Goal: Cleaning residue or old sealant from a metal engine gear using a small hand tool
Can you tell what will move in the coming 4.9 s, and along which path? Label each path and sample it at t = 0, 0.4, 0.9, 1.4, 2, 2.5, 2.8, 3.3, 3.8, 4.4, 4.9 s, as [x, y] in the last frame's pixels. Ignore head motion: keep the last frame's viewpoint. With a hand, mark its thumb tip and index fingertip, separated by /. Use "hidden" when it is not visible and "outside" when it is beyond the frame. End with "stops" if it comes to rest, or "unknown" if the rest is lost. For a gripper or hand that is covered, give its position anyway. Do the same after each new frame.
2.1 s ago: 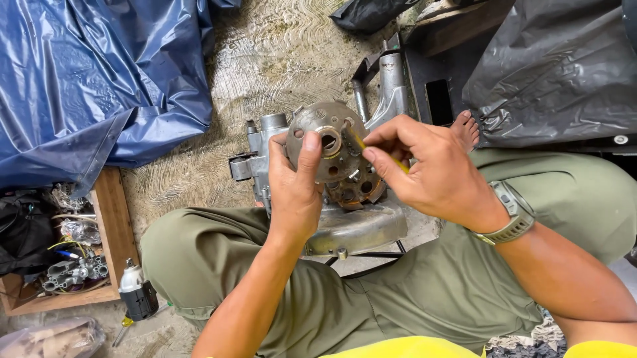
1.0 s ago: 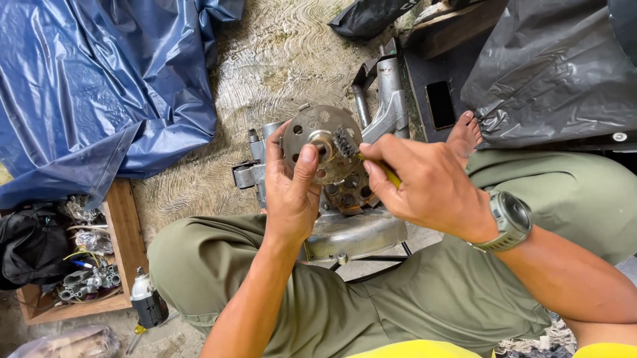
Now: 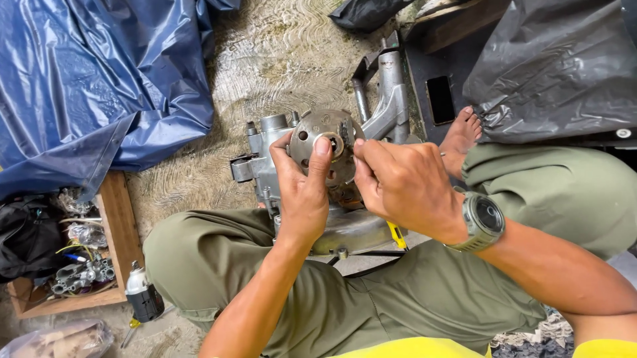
small yellow-handled wire brush: [374, 191] [372, 197] [370, 190] [368, 186] [374, 206] [392, 182] [380, 190] [376, 192] [375, 195] [382, 191] [380, 189]
left hand: [326, 141]/[305, 132] [321, 138]/[303, 133] [325, 140]/[305, 134] [325, 143]/[305, 136] [307, 139]/[292, 131] [299, 154]/[292, 127] [314, 160]/[299, 131] [310, 151]/[290, 126] [325, 148]/[297, 128] [333, 144]/[307, 132] [331, 139]/[304, 127]
right hand: [360, 155]/[361, 162] [352, 163]/[359, 171] [354, 158]/[360, 170] [354, 148]/[362, 167] [356, 169]/[362, 179] [377, 159]/[381, 150] [363, 166]/[363, 159] [353, 165]/[362, 179] [352, 165]/[364, 183] [359, 163]/[364, 172] [357, 163]/[360, 171]

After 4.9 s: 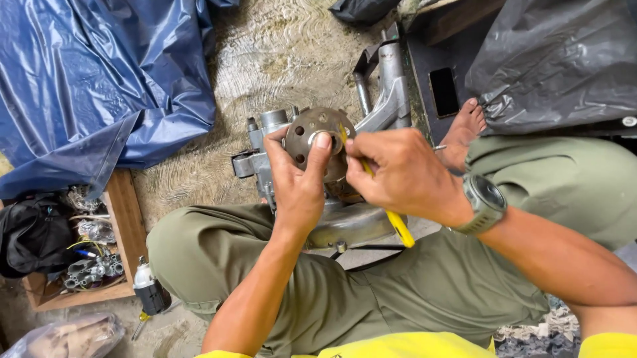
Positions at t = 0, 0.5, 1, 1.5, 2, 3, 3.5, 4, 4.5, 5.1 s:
perforated metal gear disc with hub: [320, 144] [318, 139] [329, 143] [327, 150] [326, 155] [323, 149] [318, 151] [312, 150] [305, 150] [304, 151]
small yellow-handled wire brush: [376, 186] [400, 163] [415, 110] [398, 117] [399, 114] [384, 130] [375, 146] [369, 157] [365, 165] [362, 169]
left hand: [326, 136]/[301, 125] [293, 140]/[300, 119] [306, 147]/[306, 115] [292, 138]/[316, 118] [279, 138]/[315, 102] [266, 141]/[298, 94] [272, 147]/[303, 100] [272, 153]/[296, 99] [275, 160]/[284, 104] [287, 173]/[278, 107]
right hand: [353, 160]/[356, 167] [387, 139]/[388, 128] [392, 135]/[382, 121] [378, 150]/[368, 140] [376, 151]/[369, 141] [373, 158]/[368, 149] [364, 171]/[365, 161] [352, 174]/[357, 163] [346, 170]/[351, 160] [341, 166]/[346, 165]

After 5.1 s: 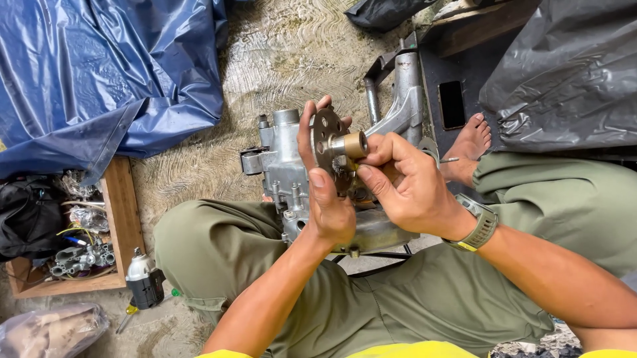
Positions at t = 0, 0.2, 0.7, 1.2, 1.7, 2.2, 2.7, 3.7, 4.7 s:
perforated metal gear disc with hub: [332, 149] [329, 151] [332, 151] [339, 159] [361, 167] [360, 164] [360, 168] [366, 170] [368, 173]
small yellow-handled wire brush: [386, 172] [388, 174] [393, 175] [429, 159] [416, 148] [422, 145] [418, 142] [423, 128] [422, 134]
left hand: [315, 170]/[308, 102] [304, 170]/[304, 103] [304, 175]/[303, 105] [292, 171]/[325, 101] [330, 169]/[364, 119] [324, 165]/[364, 119] [328, 160]/[371, 124] [331, 152]/[378, 132] [345, 157]/[384, 141]
right hand: [365, 168]/[369, 167] [361, 166]/[370, 167] [362, 167]/[373, 169] [412, 161]/[416, 156] [390, 158]/[401, 155] [399, 154]/[415, 151] [397, 154]/[416, 153] [405, 156]/[417, 151] [401, 164]/[402, 163]

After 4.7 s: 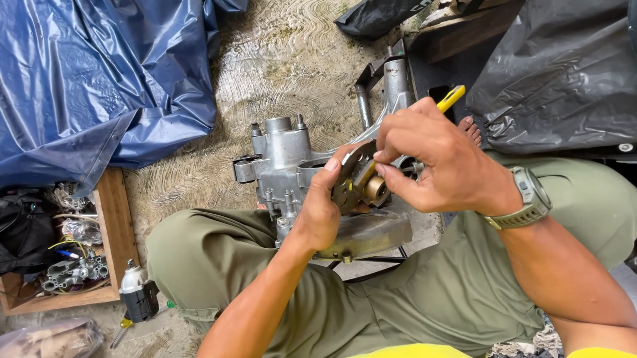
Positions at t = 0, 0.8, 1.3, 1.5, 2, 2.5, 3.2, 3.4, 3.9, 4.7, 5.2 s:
small yellow-handled wire brush: [406, 137] [406, 135] [420, 125] [421, 128] [415, 141] [417, 140] [442, 124] [431, 126] [419, 140] [411, 129] [416, 125]
left hand: [332, 162]/[371, 145] [330, 158]/[368, 144] [321, 157]/[363, 141] [317, 157]/[361, 137] [321, 158]/[360, 152] [311, 159]/[353, 141] [308, 154]/[370, 131] [306, 152]/[367, 132] [319, 157]/[358, 140] [327, 157]/[377, 157] [325, 158]/[374, 156]
right hand: [386, 167]/[388, 166] [379, 166]/[378, 160] [393, 153]/[392, 147] [396, 152]/[395, 144] [385, 153]/[393, 148] [388, 146]/[400, 146] [409, 122]/[416, 115] [400, 133]/[402, 122] [383, 151]/[384, 145] [384, 156]/[380, 146] [388, 149]/[383, 140]

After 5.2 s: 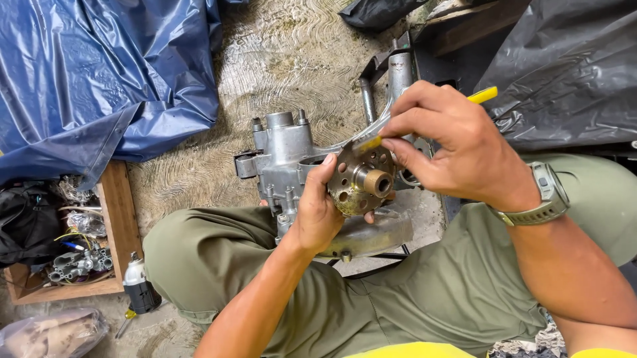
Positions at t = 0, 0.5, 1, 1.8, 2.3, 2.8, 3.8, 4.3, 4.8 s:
perforated metal gear disc with hub: [361, 177] [362, 180] [361, 182] [357, 182] [341, 178] [334, 167] [327, 163] [313, 162] [310, 165]
small yellow-handled wire brush: [422, 120] [408, 131] [404, 132] [417, 122] [456, 106] [447, 122] [422, 153] [408, 161] [404, 171]
left hand: [328, 153]/[379, 152] [330, 155]/[379, 165] [328, 152]/[378, 164] [323, 158]/[359, 159] [298, 154]/[362, 139] [282, 150]/[331, 131] [289, 140]/[325, 107] [275, 143]/[314, 115] [273, 144]/[310, 116]
right hand: [393, 145]/[388, 136] [379, 156]/[374, 149] [375, 160]/[370, 150] [386, 148]/[383, 139] [415, 116]/[414, 109] [408, 138]/[408, 128] [388, 168]/[395, 162] [373, 171]/[381, 171] [368, 181]/[381, 184]

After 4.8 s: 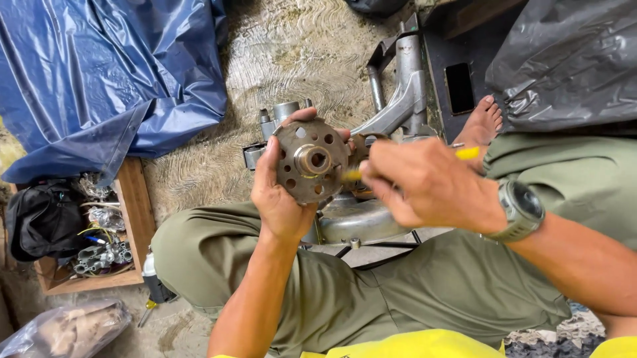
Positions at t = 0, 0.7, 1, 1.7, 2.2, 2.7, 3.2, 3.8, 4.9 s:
small yellow-handled wire brush: [407, 164] [413, 156] [409, 165] [392, 177] stops
left hand: [273, 141]/[310, 111] [278, 137]/[317, 110] [277, 143]/[315, 111] [289, 145]/[315, 102] [290, 147]/[309, 96] [297, 153]/[322, 106] [300, 157]/[327, 111] [303, 159]/[328, 111] [290, 151]/[320, 104]
right hand: [370, 175]/[383, 178] [376, 166]/[383, 166] [373, 173]/[380, 171] [371, 165]/[384, 168] [369, 165]/[380, 163] stops

